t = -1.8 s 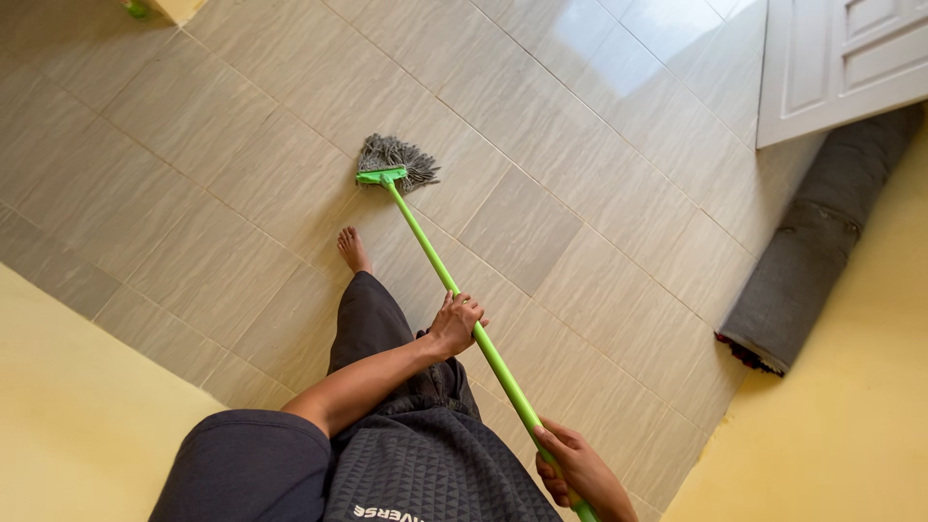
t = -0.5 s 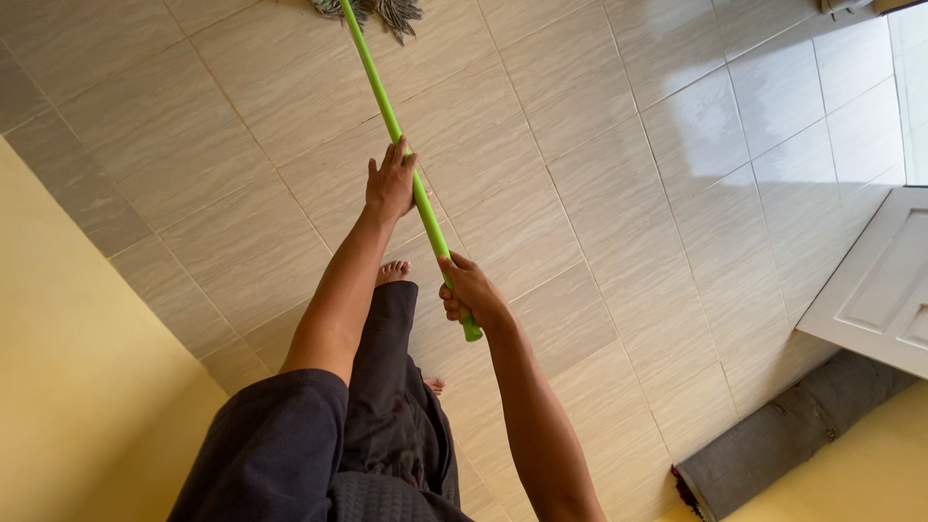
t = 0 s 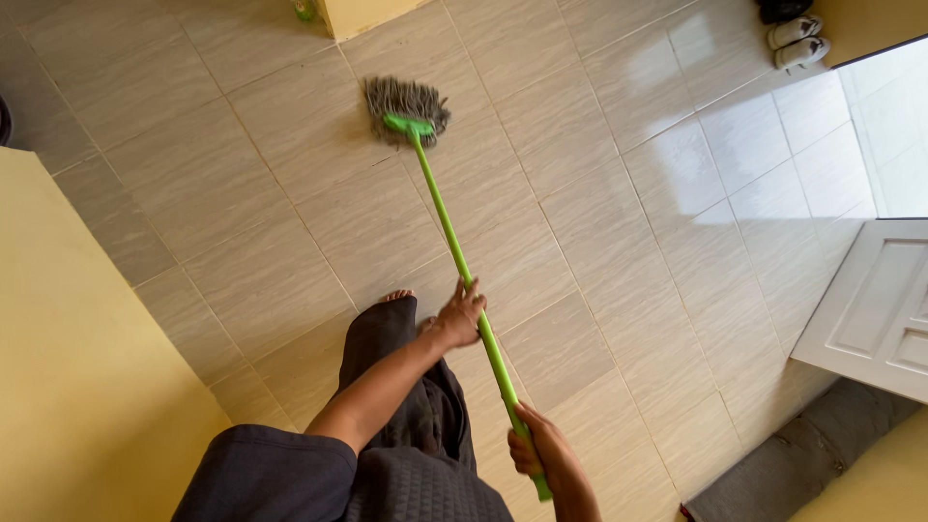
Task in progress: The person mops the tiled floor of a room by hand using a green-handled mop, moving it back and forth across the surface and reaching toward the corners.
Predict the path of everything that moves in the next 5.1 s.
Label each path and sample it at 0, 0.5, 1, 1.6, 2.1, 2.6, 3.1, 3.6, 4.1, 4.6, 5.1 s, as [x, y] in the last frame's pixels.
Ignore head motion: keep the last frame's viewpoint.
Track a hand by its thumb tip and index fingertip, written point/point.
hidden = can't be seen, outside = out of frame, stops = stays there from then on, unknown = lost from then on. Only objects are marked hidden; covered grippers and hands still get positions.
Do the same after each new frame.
green-handled string mop: [455, 251] [450, 253] [423, 226] [432, 221] [462, 281] [478, 311] [463, 383] [419, 262] [465, 331] [491, 389] [440, 303]
left hand: [475, 329]/[481, 300] [468, 321]/[469, 297] [454, 270]/[446, 254] [466, 269]/[456, 254] [523, 344]/[492, 325] [539, 379]/[508, 347] [529, 469]/[503, 426] [442, 301]/[446, 293] [486, 388]/[493, 381] [528, 492]/[533, 472] [470, 352]/[473, 349]
right hand: [520, 405]/[506, 406] [494, 398]/[485, 388] [467, 324]/[459, 328] [475, 330]/[474, 332] [555, 411]/[553, 418] [567, 481]/[547, 457] outside [468, 386]/[462, 373] [555, 500]/[543, 498] outside [506, 457]/[495, 438]

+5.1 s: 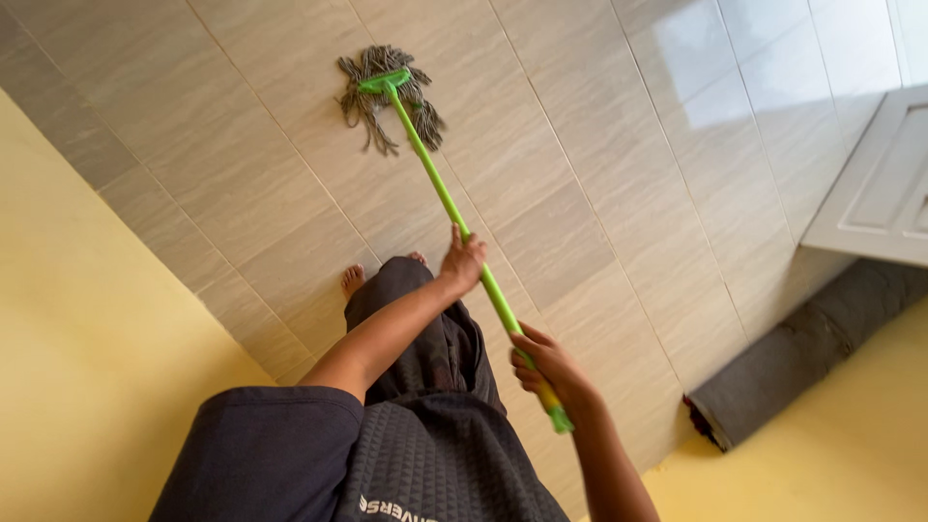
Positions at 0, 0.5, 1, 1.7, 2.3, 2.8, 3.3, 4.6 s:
green-handled string mop: [445, 199] [477, 182] [521, 210] [424, 121] [478, 185] [459, 160] [450, 159] [379, 137]
left hand: [476, 255]/[480, 253] [526, 256]/[503, 218] [605, 305]/[571, 275] [467, 171]/[464, 169] [509, 257]/[514, 254] [486, 226]/[492, 222] [471, 229]/[480, 218] [418, 199]/[418, 196]
right hand: [514, 335]/[504, 323] [562, 303]/[549, 302] [663, 369]/[641, 356] [510, 221]/[496, 223] [576, 317]/[558, 314] [547, 275]/[534, 273] [530, 275]/[516, 277] [463, 257]/[452, 261]

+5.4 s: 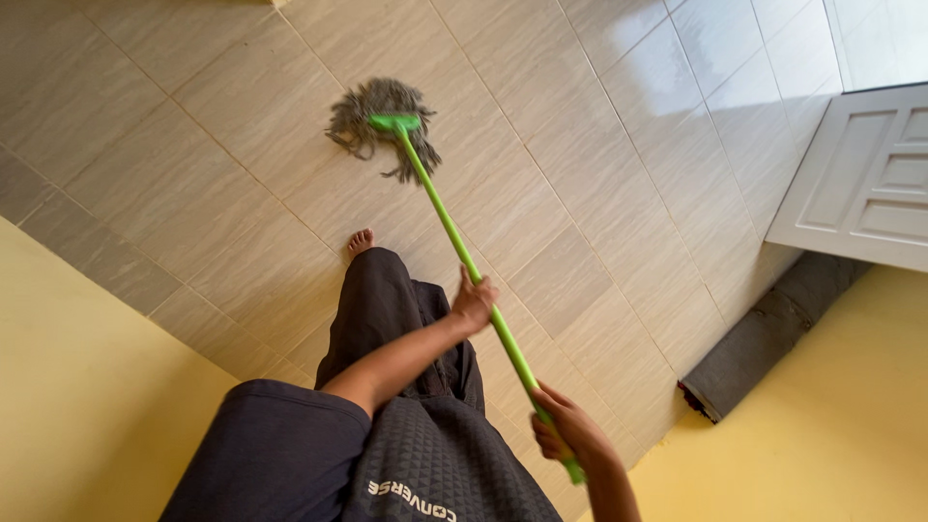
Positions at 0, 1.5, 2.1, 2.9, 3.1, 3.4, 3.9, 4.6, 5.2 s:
green-handled string mop: [457, 242] [435, 213] [380, 140] [481, 226] [481, 229] [460, 184] [441, 163] [509, 291] [516, 291]
left hand: [489, 304]/[482, 309] [483, 271]/[476, 270] [405, 207]/[404, 205] [506, 316]/[504, 308] [494, 308]/[494, 303] [472, 235]/[477, 231] [450, 257]/[443, 235] [488, 350]/[485, 337] [492, 317]/[496, 310]
right hand: [538, 392]/[528, 379] [503, 306]/[497, 297] [412, 232]/[410, 239] [529, 332]/[508, 319] [523, 331]/[504, 323] [483, 264]/[475, 270] [468, 309]/[449, 298] [505, 427]/[492, 418] [511, 417]/[506, 404]

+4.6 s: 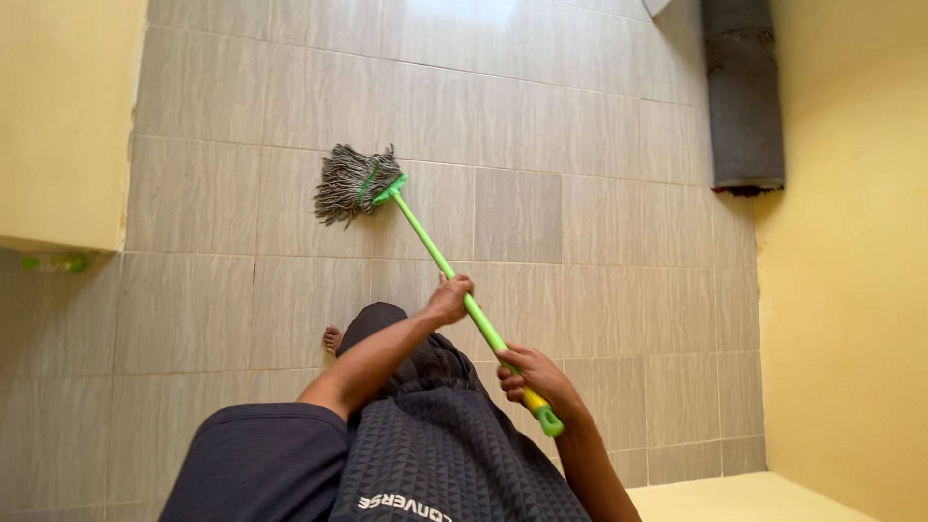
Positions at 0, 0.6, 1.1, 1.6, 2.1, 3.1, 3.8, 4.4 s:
green-handled string mop: [438, 257] [436, 253] [430, 255] [392, 224] [251, 147] [423, 194] [416, 180] [391, 61]
left hand: [479, 308]/[469, 301] [458, 283]/[456, 276] [452, 288]/[452, 280] [435, 267]/[428, 262] [300, 191]/[301, 188] [466, 260]/[459, 256] [443, 249]/[445, 245] [421, 137]/[418, 91]
right hand: [502, 348]/[493, 350] [496, 338]/[490, 333] [506, 334]/[496, 333] [463, 296]/[462, 303] [321, 195]/[326, 207] [470, 285]/[461, 296] [463, 254]/[444, 262] [427, 112]/[416, 121]

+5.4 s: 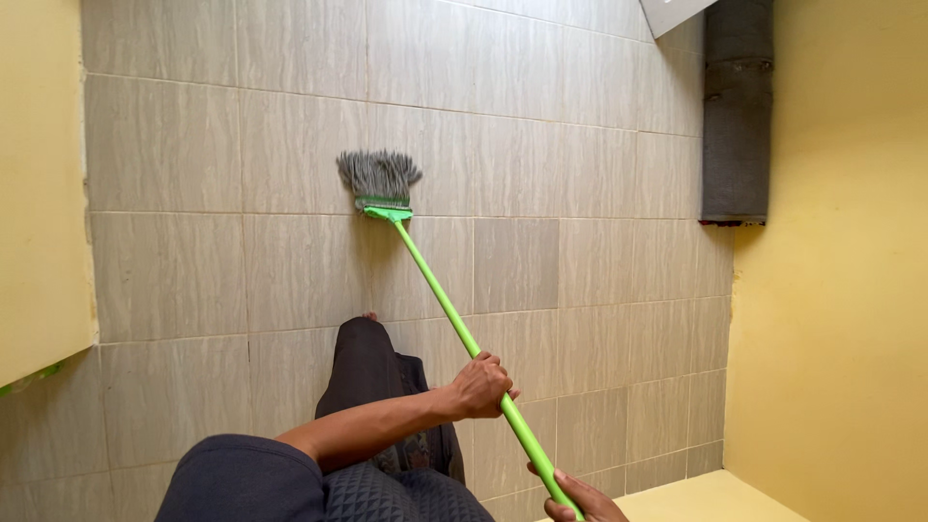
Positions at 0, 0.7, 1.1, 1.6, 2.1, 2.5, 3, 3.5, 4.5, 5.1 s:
green-handled string mop: [452, 315] [420, 202] [389, 109] [388, 178] [440, 313] [447, 298] [330, 188] [303, 174] [305, 148] [309, 128]
left hand: [513, 395]/[490, 399] [457, 256]/[450, 250] [402, 250]/[383, 210] [443, 268]/[430, 219] [502, 384]/[483, 392] [497, 351]/[488, 355] [389, 219]/[379, 223] [371, 206]/[355, 209] [366, 175]/[356, 178] [368, 179]/[350, 174]
right hand: [560, 471]/[532, 468] [473, 312]/[454, 310] [428, 153]/[418, 163] [460, 290]/[441, 290] [567, 468]/[548, 473] [565, 442]/[551, 440] [416, 284]/[404, 276] [406, 266]/[403, 268] [388, 237]/[382, 234] [386, 227]/[387, 231]

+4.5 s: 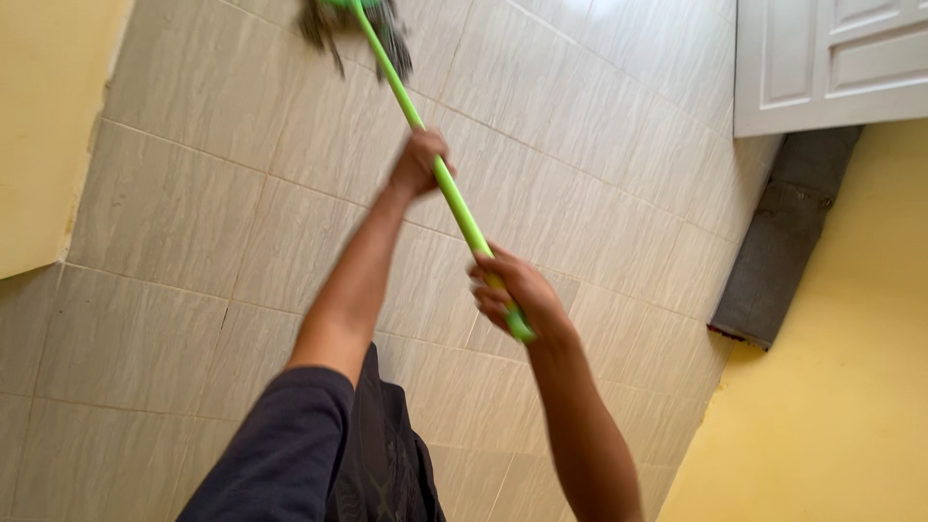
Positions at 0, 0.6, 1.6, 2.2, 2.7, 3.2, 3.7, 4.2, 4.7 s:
green-handled string mop: [413, 119] [423, 98] [597, 483] [620, 380] [622, 360] [642, 490] [676, 468] [673, 342] [680, 467]
left hand: [451, 164]/[440, 164] [448, 167]/[433, 156] outside/[567, 518] [579, 404]/[583, 398] [576, 392]/[586, 378] outside [653, 500]/[643, 492] [629, 379]/[640, 346] outside/[643, 501]
right hand: [482, 253]/[473, 246] [482, 241]/[477, 244] outside outside/[617, 495] [647, 510]/[624, 483] outside outside [681, 450]/[662, 427] outside

